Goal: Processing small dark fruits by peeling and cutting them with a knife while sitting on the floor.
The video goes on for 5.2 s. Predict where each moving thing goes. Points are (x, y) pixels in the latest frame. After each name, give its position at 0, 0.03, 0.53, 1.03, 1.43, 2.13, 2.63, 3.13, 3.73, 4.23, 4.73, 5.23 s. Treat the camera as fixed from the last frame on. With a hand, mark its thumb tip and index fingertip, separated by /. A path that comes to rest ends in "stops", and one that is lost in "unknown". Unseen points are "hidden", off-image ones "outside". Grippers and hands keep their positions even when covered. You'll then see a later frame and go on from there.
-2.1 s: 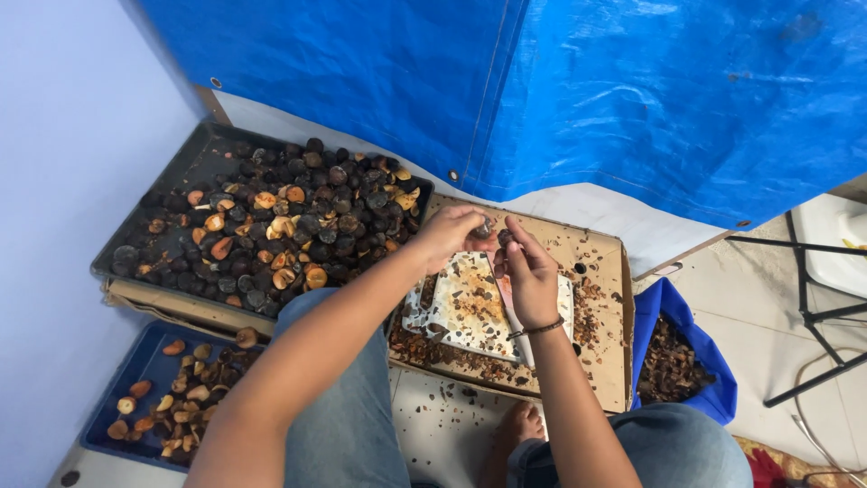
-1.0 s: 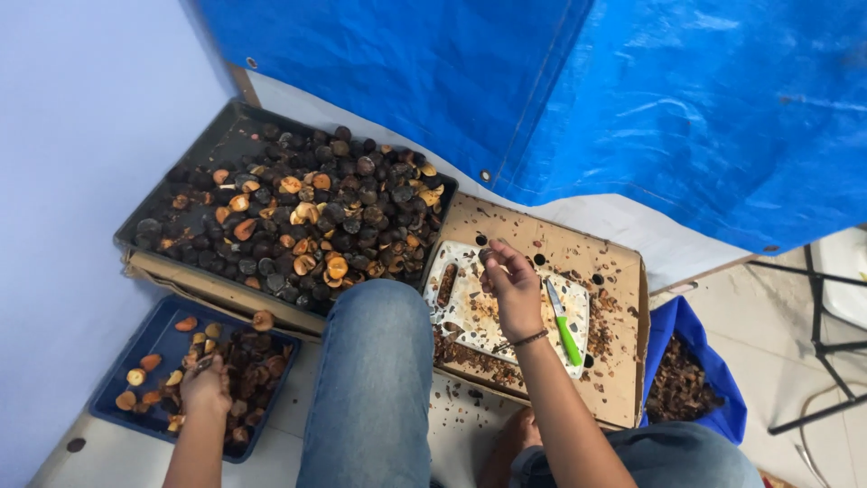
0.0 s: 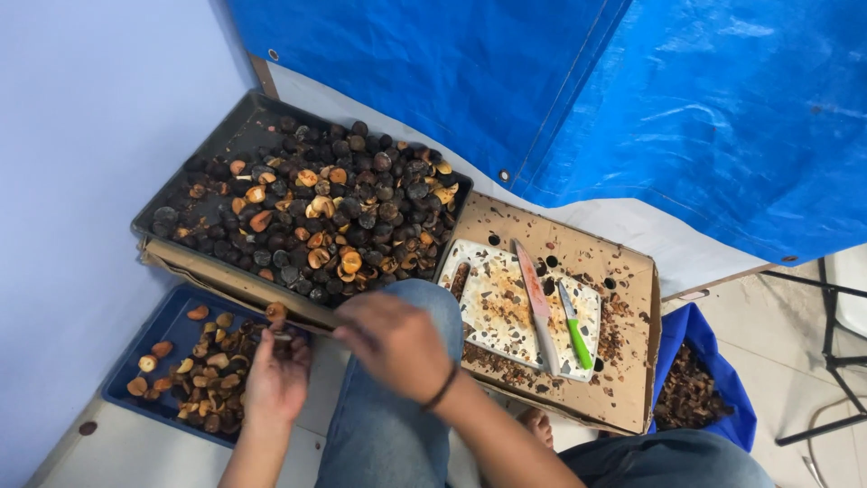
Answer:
large knife with grey handle: (538, 306) (538, 306) (537, 298) (537, 297) (542, 302) (539, 305) (563, 299) (561, 300) (544, 303) stops
dark round fruit: hidden hidden hidden hidden hidden (417, 208) (512, 243) (516, 281) (521, 288) stops
left hand: (264, 331)/(279, 323) (261, 333)/(273, 326) (229, 375)/(224, 376) (227, 326)/(191, 339) (380, 211)/(391, 192) (413, 220)/(422, 203) (499, 255)/(516, 239) (511, 296)/(516, 276) (518, 297)/(525, 282) stops
right hand: (344, 333)/(341, 313) (363, 318)/(362, 303) (529, 306)/(541, 305) (529, 319)/(540, 312) (530, 322)/(546, 317) (529, 329)/(543, 319) (551, 325)/(557, 312) (538, 321)/(555, 306) (535, 322)/(540, 310) (539, 325)/(551, 293) stops

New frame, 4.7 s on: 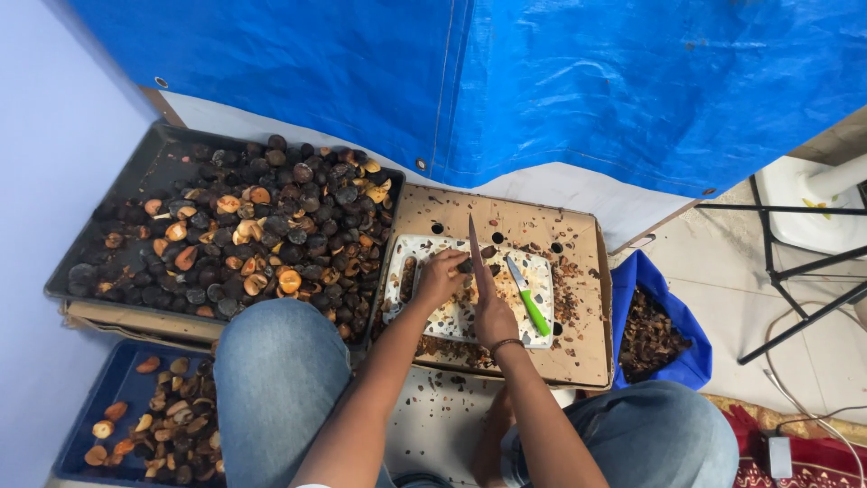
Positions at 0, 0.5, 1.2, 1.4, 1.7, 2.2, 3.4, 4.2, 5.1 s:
right hand: (482, 297)/(488, 266) (481, 299)/(486, 264) (482, 300)/(487, 264) (482, 299)/(488, 263) (481, 298)/(487, 264) (482, 299)/(487, 263) (480, 303)/(478, 266) (492, 297)/(498, 289) (490, 304)/(497, 299)

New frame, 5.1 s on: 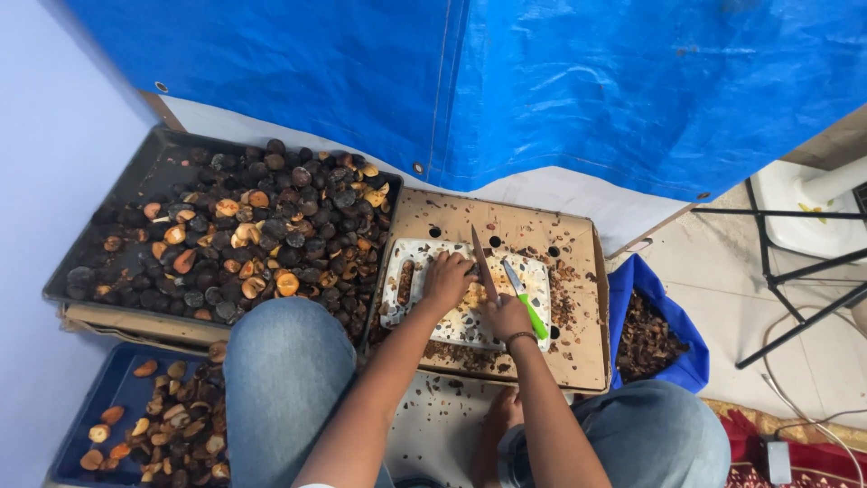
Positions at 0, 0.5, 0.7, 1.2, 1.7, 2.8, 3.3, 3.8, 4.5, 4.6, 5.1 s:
dark round fruit: (471, 270) (454, 235) (451, 196) (318, 220) (145, 432) hidden hidden hidden hidden hidden hidden
dark round fruit: hidden hidden hidden hidden hidden hidden hidden (347, 196) (451, 228) (454, 246) (461, 265)
left hand: (474, 277)/(469, 264) (463, 234)/(458, 237) (450, 192)/(449, 196) (313, 201)/(324, 207) (140, 428)/(146, 417) (252, 215)/(240, 194) (305, 208)/(307, 193) (340, 207)/(346, 191) (451, 238)/(452, 223) (460, 256)/(456, 242) (460, 265)/(463, 256)

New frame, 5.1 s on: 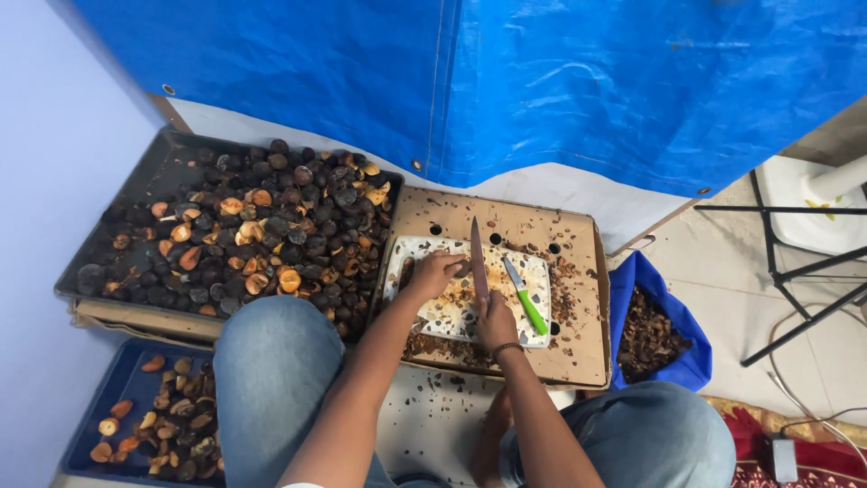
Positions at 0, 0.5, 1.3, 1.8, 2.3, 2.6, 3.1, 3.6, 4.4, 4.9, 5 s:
right hand: (482, 301)/(485, 302) (482, 295)/(486, 295) (479, 298)/(479, 281) (479, 301)/(478, 281) (479, 303)/(477, 275) (479, 308)/(477, 276) (480, 306)/(477, 274) (477, 298)/(475, 273) (484, 290)/(475, 313) stops

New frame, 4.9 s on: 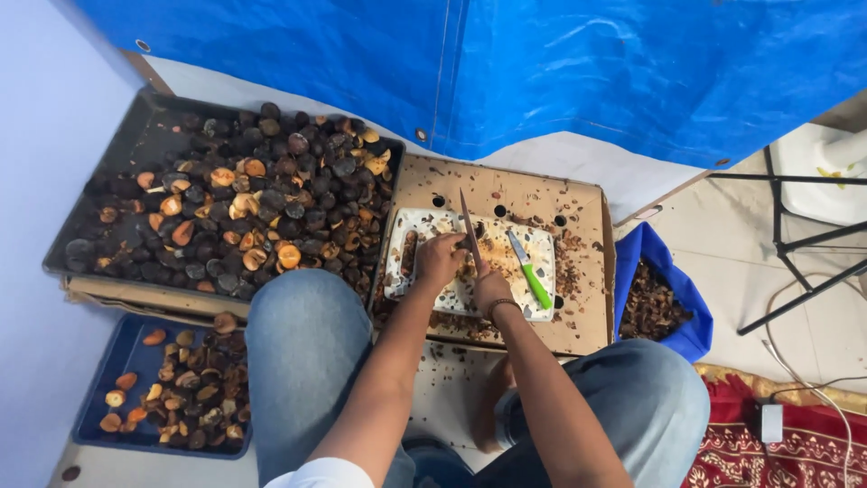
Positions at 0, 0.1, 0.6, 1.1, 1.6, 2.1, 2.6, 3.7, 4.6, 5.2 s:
large knife with grey handle: (474, 248) (473, 248) (471, 250) (471, 245) (470, 248) (464, 249) (516, 230) (518, 275) stops
dark round fruit: (465, 243) (464, 243) (463, 245) (463, 243) (462, 246) (460, 248) (446, 234) (500, 189) (486, 195) (478, 198)
left hand: (462, 251)/(462, 236) (462, 251)/(462, 236) (461, 252)/(460, 235) (463, 255)/(461, 237) (463, 255)/(461, 238) (464, 255)/(460, 236) (456, 245)/(446, 225) (500, 212)/(500, 178) (500, 214)/(489, 180) (497, 217)/(493, 185)
right hand: (479, 261)/(478, 284) (480, 260)/(479, 283) (476, 257)/(478, 284) (476, 259)/(477, 284) (474, 259)/(476, 283) (471, 257)/(474, 279) (512, 253)/(517, 270) (507, 199)/(512, 180) (509, 213)/(507, 199) (490, 227)/(484, 224)

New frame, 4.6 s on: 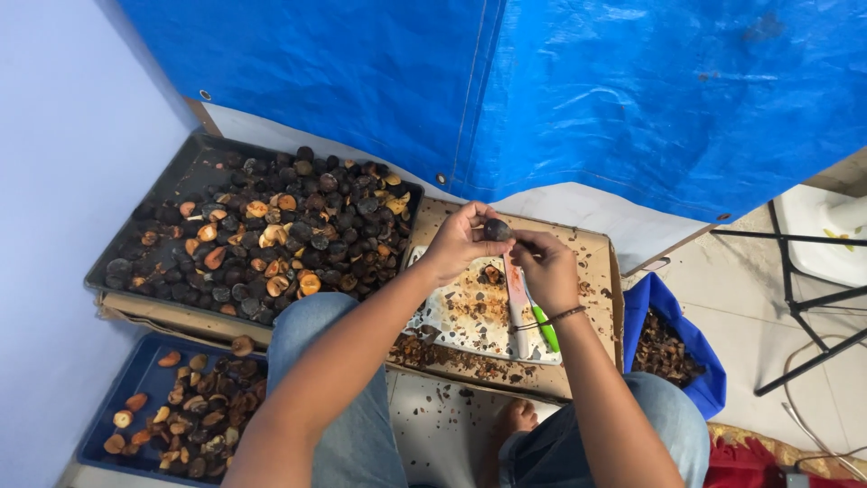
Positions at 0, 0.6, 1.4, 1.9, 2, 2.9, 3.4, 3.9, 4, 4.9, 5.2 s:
dark round fruit: (497, 230) (489, 232) (503, 231) (504, 233) (503, 232) (502, 235) (503, 224) (507, 229) (506, 230) (509, 232) (416, 198)
left hand: (510, 248)/(500, 217) (506, 251)/(503, 221) (497, 226)/(505, 217) (494, 224)/(505, 217) (494, 224)/(504, 217) (495, 224)/(502, 219) (503, 229)/(502, 211) (507, 231)/(509, 210) (508, 233)/(509, 211) (503, 233)/(511, 211) (408, 204)/(413, 177)
right hand: (518, 248)/(517, 235) (500, 261)/(495, 257) (517, 237)/(521, 232) (523, 237)/(519, 237) (522, 238)/(518, 239) (510, 242)/(516, 240) (511, 242)/(515, 242) (523, 241)/(520, 225) (518, 239)/(515, 223) (536, 240)/(537, 229) (507, 303)/(492, 284)

